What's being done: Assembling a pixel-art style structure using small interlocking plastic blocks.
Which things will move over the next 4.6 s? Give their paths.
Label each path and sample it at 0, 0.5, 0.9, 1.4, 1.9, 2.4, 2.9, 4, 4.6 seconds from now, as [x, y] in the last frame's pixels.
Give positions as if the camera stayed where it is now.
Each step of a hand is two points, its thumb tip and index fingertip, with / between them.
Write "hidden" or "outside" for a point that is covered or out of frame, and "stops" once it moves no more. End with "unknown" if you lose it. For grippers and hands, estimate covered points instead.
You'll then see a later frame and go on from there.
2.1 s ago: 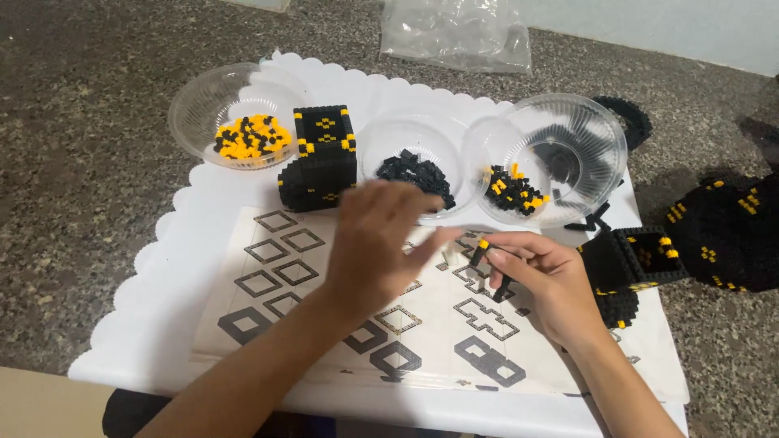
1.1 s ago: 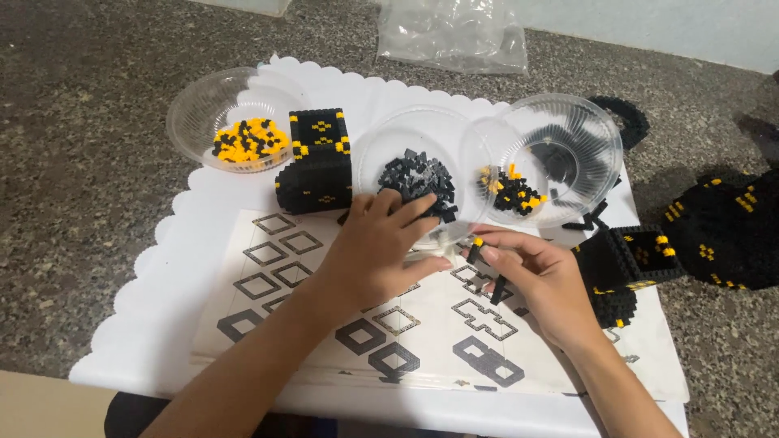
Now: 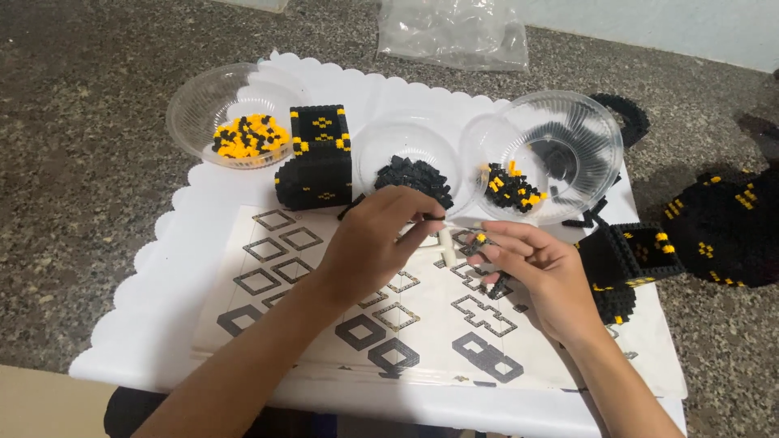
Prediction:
small black block: [433, 218] [466, 248] [463, 251] [461, 254] [451, 251] [452, 242] [453, 245] [468, 249] [469, 247]
left hand: [440, 222]/[443, 212] [462, 245]/[476, 237] [463, 258]/[472, 245] [455, 253]/[460, 242] [450, 256]/[455, 240] [447, 246]/[451, 230] [451, 249]/[454, 235] [462, 260]/[465, 245] [463, 256]/[465, 242]
right hand: [489, 256]/[483, 229] [486, 256]/[484, 238] [489, 265]/[484, 247] [489, 259]/[487, 243] [496, 252]/[487, 232] [503, 252]/[491, 231] [494, 255]/[484, 232] [491, 257]/[484, 234] [494, 261]/[485, 239]

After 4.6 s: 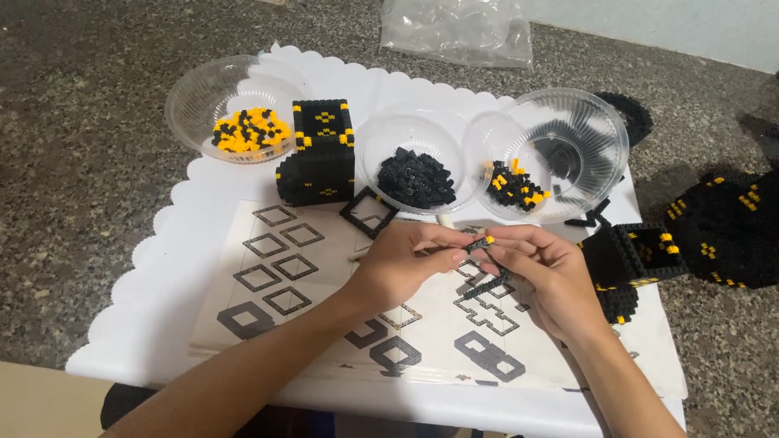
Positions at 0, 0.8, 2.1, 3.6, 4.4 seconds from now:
small white plastic tool: [446, 223] [446, 223] [446, 223] [475, 276] [466, 265]
left hand: [468, 255]/[470, 241] [464, 256]/[464, 245] [469, 255]/[468, 244] [463, 270]/[462, 284] [464, 268]/[462, 288]
right hand: [499, 260]/[490, 238] [494, 260]/[488, 237] [490, 260]/[484, 242] [482, 265]/[473, 249] [472, 266]/[469, 251]

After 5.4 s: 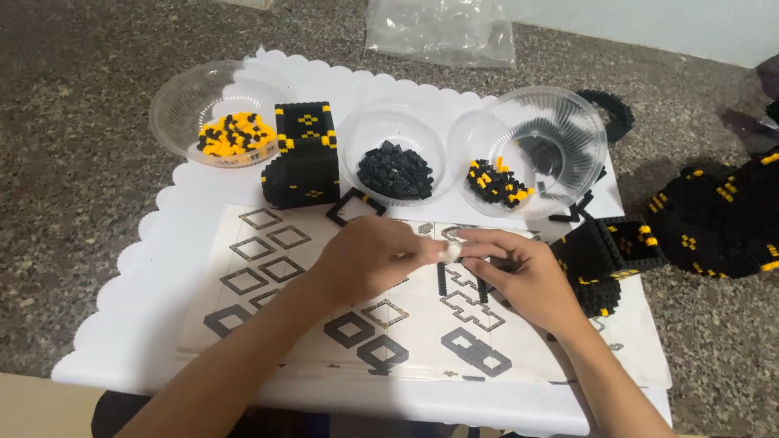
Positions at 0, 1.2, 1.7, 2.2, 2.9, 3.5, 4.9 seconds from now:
U-shaped black and yellow block frame: [461, 271] [458, 271] [461, 271] [457, 275] [464, 257] stops
small white plastic tool: [452, 252] [450, 239] [439, 282] [439, 244] [446, 273] stops
left hand: [439, 251]/[433, 266] [424, 239]/[430, 258] [433, 287]/[434, 292] [419, 246]/[436, 235] [440, 258]/[449, 248] [437, 251]/[445, 243] [444, 252]/[445, 241]
right hand: [468, 270]/[456, 241] [469, 269]/[455, 237] [468, 268]/[455, 239] [465, 274]/[452, 252] [476, 253]/[486, 224] [476, 255]/[488, 224] [489, 232]/[479, 224]

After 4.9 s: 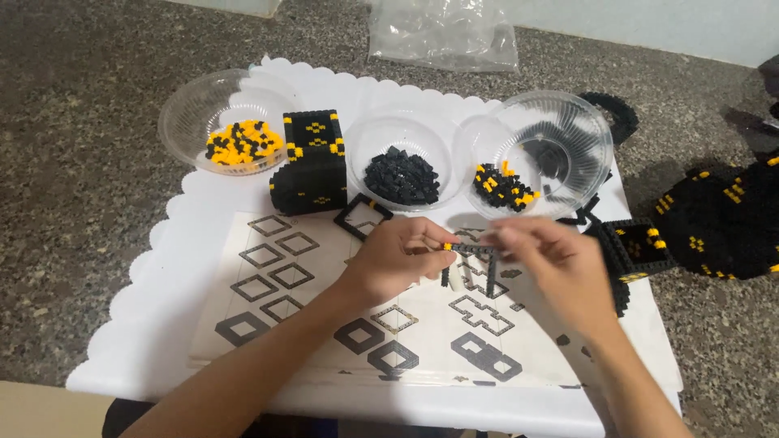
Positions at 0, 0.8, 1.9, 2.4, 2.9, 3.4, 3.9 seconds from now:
U-shaped black and yellow block frame: [470, 259] [470, 255] [473, 260] [471, 263] [458, 216] [465, 218] [473, 227]
small white plastic tool: [454, 279] [454, 279] [454, 279] [454, 279] [444, 263] stops
left hand: [452, 257]/[452, 245] [453, 251]/[452, 242] [455, 255]/[466, 245] [459, 252]/[459, 243] [439, 219]/[445, 202] [440, 232]/[445, 204] [445, 237]/[454, 206]
right hand: [497, 237]/[487, 229] [521, 182]/[506, 154] [529, 184]/[519, 180] [489, 232]/[478, 221] [477, 243]/[463, 236] [470, 249]/[467, 238] [454, 267]/[470, 237]

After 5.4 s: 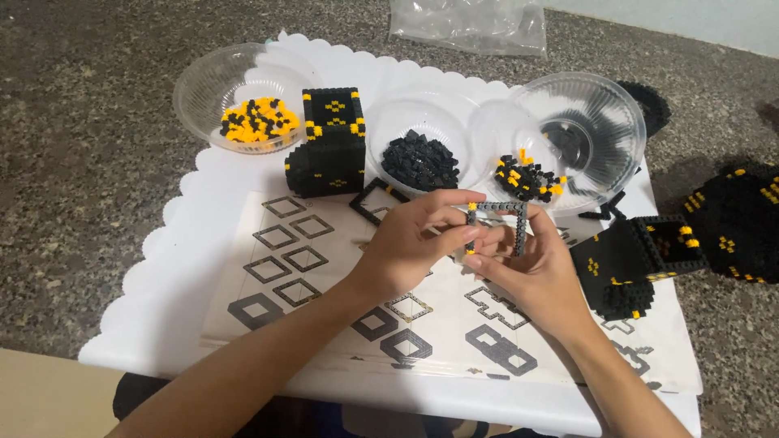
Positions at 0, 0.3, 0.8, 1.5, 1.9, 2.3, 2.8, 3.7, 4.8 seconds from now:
U-shaped black and yellow block frame: [497, 220] [498, 222] [501, 223] [499, 221] [499, 221] [498, 221] [491, 249] [493, 251] [481, 280]
tiny yellow block: [470, 251] [471, 251] [472, 251] [474, 252] [475, 254] [474, 254] [460, 271] [463, 257] [457, 258]
left hand: [473, 228]/[482, 198] [476, 232]/[482, 201] [475, 237]/[484, 201] [473, 239]/[485, 197] [476, 239]/[485, 197] [475, 238]/[481, 200] [459, 247]/[473, 220] [455, 245]/[457, 243] [466, 243]/[457, 252]
right hand: [471, 265]/[493, 216] [472, 265]/[490, 218] [473, 266]/[491, 218] [468, 267]/[489, 217] [469, 267]/[489, 216] [471, 267]/[490, 215] [508, 239]/[504, 230] [511, 239]/[512, 229] [482, 270]/[477, 233]

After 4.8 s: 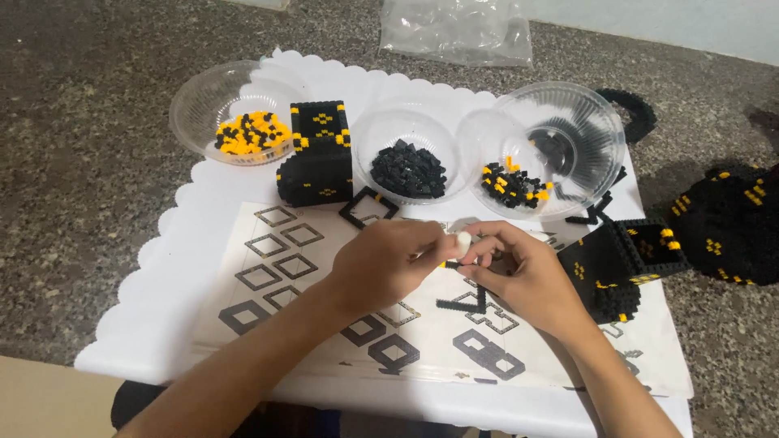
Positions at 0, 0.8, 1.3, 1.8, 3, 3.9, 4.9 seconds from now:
U-shaped black and yellow block frame: [466, 286] [462, 281] [457, 281] [456, 278] [451, 276] [442, 275] [446, 283]
small white plastic tool: [463, 243] [452, 245] [440, 241] [440, 242] [438, 243] [422, 237] [444, 249]
tiny yellow block: [442, 264] hidden hidden hidden hidden [415, 257] [414, 272]
left hand: [447, 248]/[439, 258] [446, 248]/[433, 266] [434, 246]/[418, 255] [430, 245]/[420, 257] [433, 245]/[426, 250] [425, 240]/[423, 250] [432, 255]/[430, 260]
right hand: [467, 275]/[462, 240] [456, 272]/[456, 239] [455, 310]/[454, 235] [456, 312]/[459, 231] [450, 309]/[453, 231] [444, 309]/[447, 230] [453, 310]/[456, 220]

